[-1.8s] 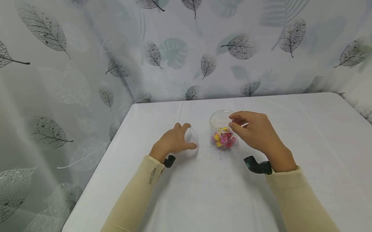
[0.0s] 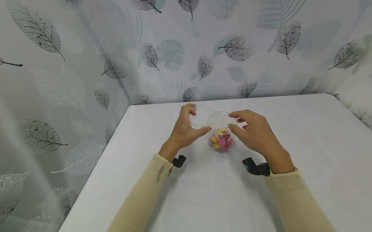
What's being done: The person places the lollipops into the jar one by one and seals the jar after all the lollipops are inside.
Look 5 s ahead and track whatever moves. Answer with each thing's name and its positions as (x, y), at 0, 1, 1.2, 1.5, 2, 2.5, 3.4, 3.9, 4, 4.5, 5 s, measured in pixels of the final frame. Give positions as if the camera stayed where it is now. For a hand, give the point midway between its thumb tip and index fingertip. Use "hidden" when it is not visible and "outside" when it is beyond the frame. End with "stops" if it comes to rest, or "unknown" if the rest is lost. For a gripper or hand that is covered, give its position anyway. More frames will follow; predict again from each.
clear plastic jar lid: (202, 118) (224, 119) (224, 120) (223, 120) (223, 121) (222, 120) stops
left hand: (203, 121) (221, 126) (222, 126) (222, 127) (224, 122) (221, 121) stops
right hand: (232, 120) (235, 120) (235, 120) (235, 121) (233, 121) (223, 124) (222, 121) (221, 122) (221, 122) (217, 120) (217, 121)

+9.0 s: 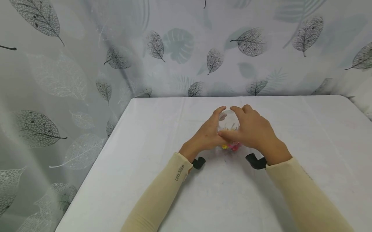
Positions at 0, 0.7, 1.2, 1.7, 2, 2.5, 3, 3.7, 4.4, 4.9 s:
right hand: (227, 120) (228, 120) (229, 120) (229, 122) (230, 122) (229, 123) (229, 124) (229, 124) (230, 125) (241, 117)

